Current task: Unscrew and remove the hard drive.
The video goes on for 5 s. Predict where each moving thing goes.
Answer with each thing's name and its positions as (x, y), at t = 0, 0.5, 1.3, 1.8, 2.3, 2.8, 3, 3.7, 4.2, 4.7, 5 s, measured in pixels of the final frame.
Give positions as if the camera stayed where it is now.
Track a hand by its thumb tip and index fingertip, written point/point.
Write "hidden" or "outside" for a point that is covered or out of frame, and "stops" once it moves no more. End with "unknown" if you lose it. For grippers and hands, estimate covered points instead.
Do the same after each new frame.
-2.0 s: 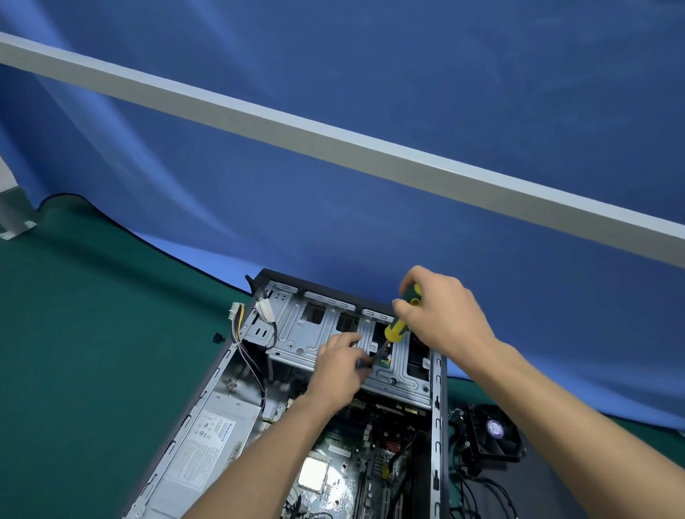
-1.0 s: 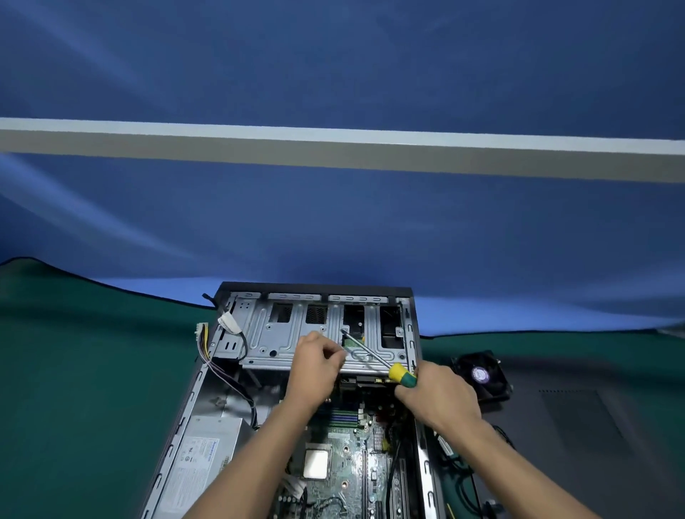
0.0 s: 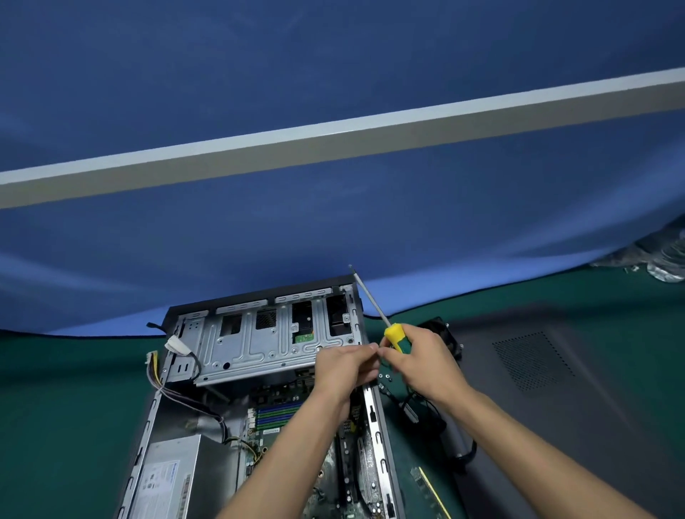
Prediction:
green and yellow screwdriver: (394, 333) (391, 334) (392, 367) (397, 362) (372, 331) (303, 298) (292, 291) (286, 291) (282, 289) (275, 290) (268, 291)
left hand: (376, 349)/(381, 356) (371, 346)/(377, 354) (336, 334)/(330, 354) (335, 332)/(332, 350) (336, 325)/(325, 291) (298, 316)/(303, 314) (285, 337)/(283, 311) (287, 331)/(290, 316) (286, 332)/(291, 317) (293, 318)/(295, 307) (292, 314)/(294, 309)
right hand: (376, 346)/(383, 352) (376, 345)/(379, 351) (385, 373)/(390, 380) (386, 366)/(387, 376) (365, 342)/(384, 350) (308, 269)/(319, 266) (294, 258)/(303, 259) (285, 259)/(293, 263) (285, 253)/(294, 258) (291, 251)/(282, 256) (259, 256)/(275, 257)

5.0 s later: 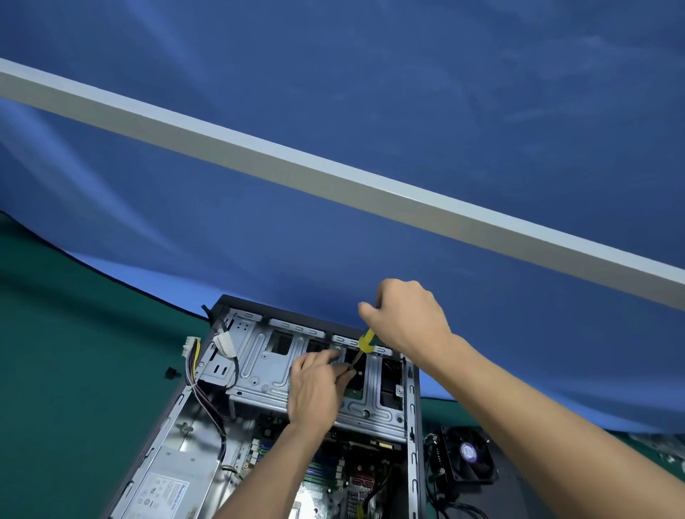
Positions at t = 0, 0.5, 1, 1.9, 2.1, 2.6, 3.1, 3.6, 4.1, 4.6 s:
green and yellow screwdriver: (366, 342) (356, 340) (357, 342) (354, 339) (353, 337) (362, 339) (371, 342) (391, 339) (393, 378) (425, 403)
left hand: (351, 363)/(349, 356) (345, 370)/(347, 365) (341, 375)/(347, 364) (340, 371)/(346, 368) (340, 370)/(346, 368) (341, 371)/(347, 367) (341, 371)/(347, 364) (349, 366)/(350, 362) (340, 368)/(345, 367) (360, 366)/(359, 377)
right hand: (369, 301)/(391, 313) (352, 313)/(364, 311) (356, 311)/(362, 302) (339, 302)/(359, 302) (349, 304)/(354, 297) (366, 306)/(373, 294) (378, 301)/(378, 295) (416, 310)/(418, 309) (413, 396)/(413, 372) (404, 411)/(422, 426)

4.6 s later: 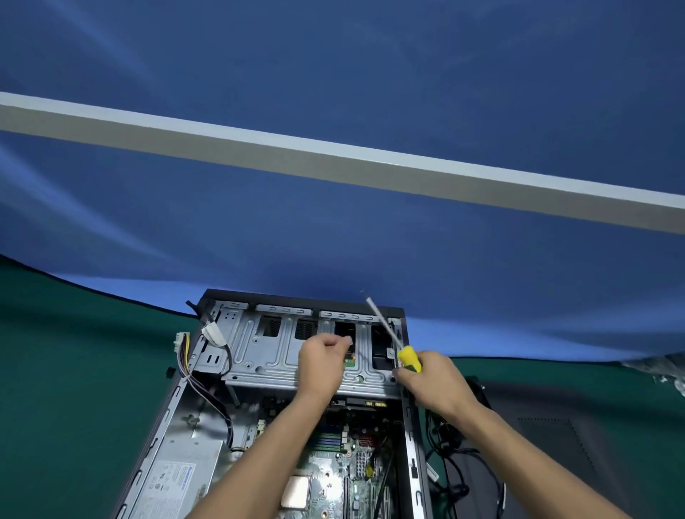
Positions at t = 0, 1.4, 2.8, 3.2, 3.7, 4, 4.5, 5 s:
green and yellow screwdriver: (408, 356) (490, 447) (443, 432) (430, 512) (435, 517) stops
left hand: (347, 335)/(348, 346) (421, 410)/(419, 445) (412, 406)/(415, 430) (416, 405)/(416, 439) (395, 399)/(398, 438) (362, 401)/(367, 412) (363, 407)/(362, 403) (379, 409)/(374, 403)
right hand: (393, 369)/(410, 379) (461, 448)/(461, 459) (424, 430)/(423, 446) (410, 514)/outside (435, 444)/(434, 467) (407, 383)/(415, 379) (408, 379)/(407, 393) (402, 382)/(409, 392)

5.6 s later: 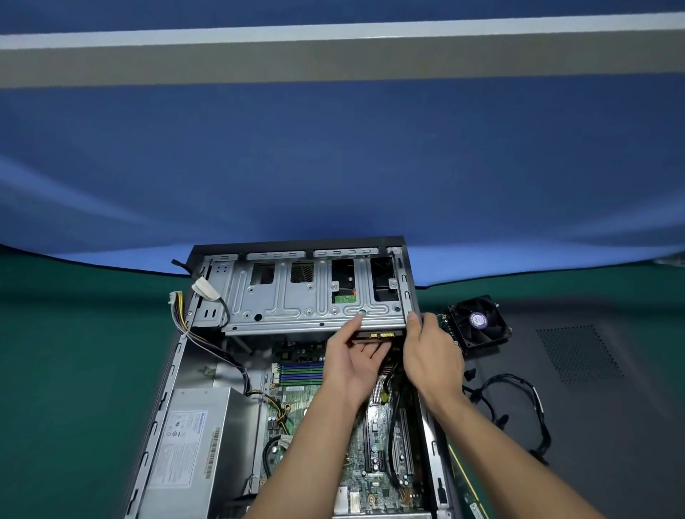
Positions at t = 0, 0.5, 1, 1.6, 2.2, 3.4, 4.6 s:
green and yellow screwdriver: (449, 431) (449, 431) (441, 423) (490, 338) (448, 279) (411, 258) (412, 262)
left hand: (370, 321)/(371, 320) (385, 316)/(377, 330) (403, 315)/(405, 331) (394, 288)/(409, 318) (368, 287)/(382, 308) (399, 296)/(398, 288) (382, 306)/(394, 297)
right hand: (416, 310)/(417, 320) (438, 328)/(428, 343) (432, 410)/(431, 405) (454, 330)/(450, 317) (454, 236)/(469, 244) (416, 210)/(420, 213) (388, 222)/(411, 228)

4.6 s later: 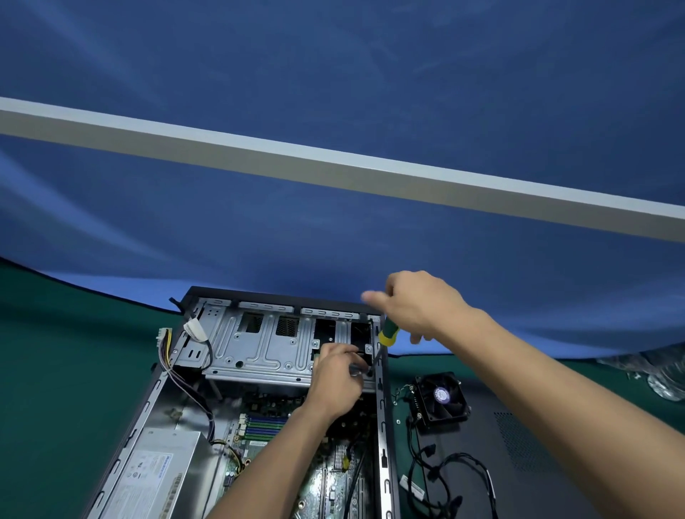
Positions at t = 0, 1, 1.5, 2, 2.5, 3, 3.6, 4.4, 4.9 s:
green and yellow screwdriver: (387, 337) (389, 333) (391, 337) (387, 333) (396, 326) (411, 337) (411, 359) (407, 364) (405, 376)
left hand: (356, 369)/(368, 362) (356, 369)/(368, 363) (364, 368)/(371, 362) (366, 367)/(372, 361) (371, 366)/(371, 361) (371, 365)/(373, 365) (358, 362)/(368, 355) (356, 362)/(366, 357) (353, 375)/(369, 360)
right hand: (372, 297)/(390, 305) (375, 296)/(391, 297) (380, 300)/(396, 295) (380, 306)/(390, 299) (401, 283)/(401, 286) (437, 307)/(435, 313) (445, 348)/(442, 351) (441, 358)/(438, 361) (440, 378)/(435, 382)

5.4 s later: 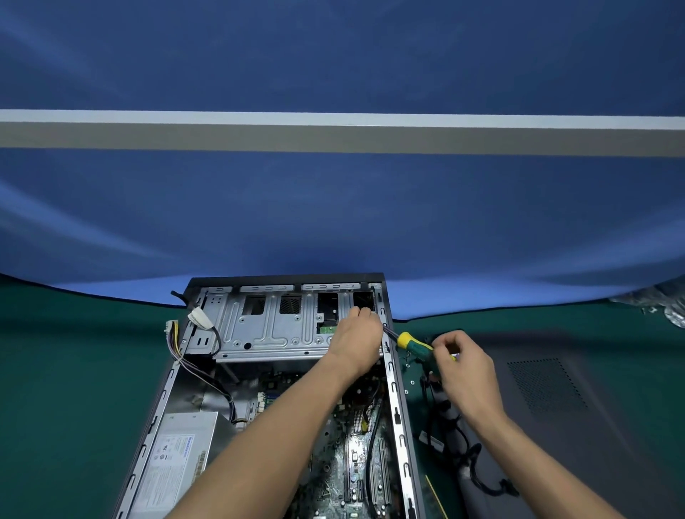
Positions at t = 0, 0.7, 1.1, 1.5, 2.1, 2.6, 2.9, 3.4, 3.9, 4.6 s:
green and yellow screwdriver: (406, 340) (416, 315) (403, 313) (400, 309) (383, 301) (378, 297) (384, 297) (385, 297) (409, 285) (407, 327)
left hand: (364, 330)/(373, 321) (369, 340)/(373, 327) (369, 337)/(375, 328) (374, 331)/(377, 326) (361, 335)/(373, 328) (365, 337)/(375, 329) (377, 336)/(377, 329) (377, 332)/(377, 326) (376, 330)/(379, 329) (356, 331)/(371, 322)
right hand: (437, 342)/(431, 348) (433, 286)/(444, 296) (416, 277)/(426, 286) (410, 269)/(421, 277) (375, 270)/(383, 262) (369, 265)/(372, 263) (377, 263)/(384, 253) (382, 259)/(386, 256) (428, 259)/(429, 256) (428, 331)/(431, 322)

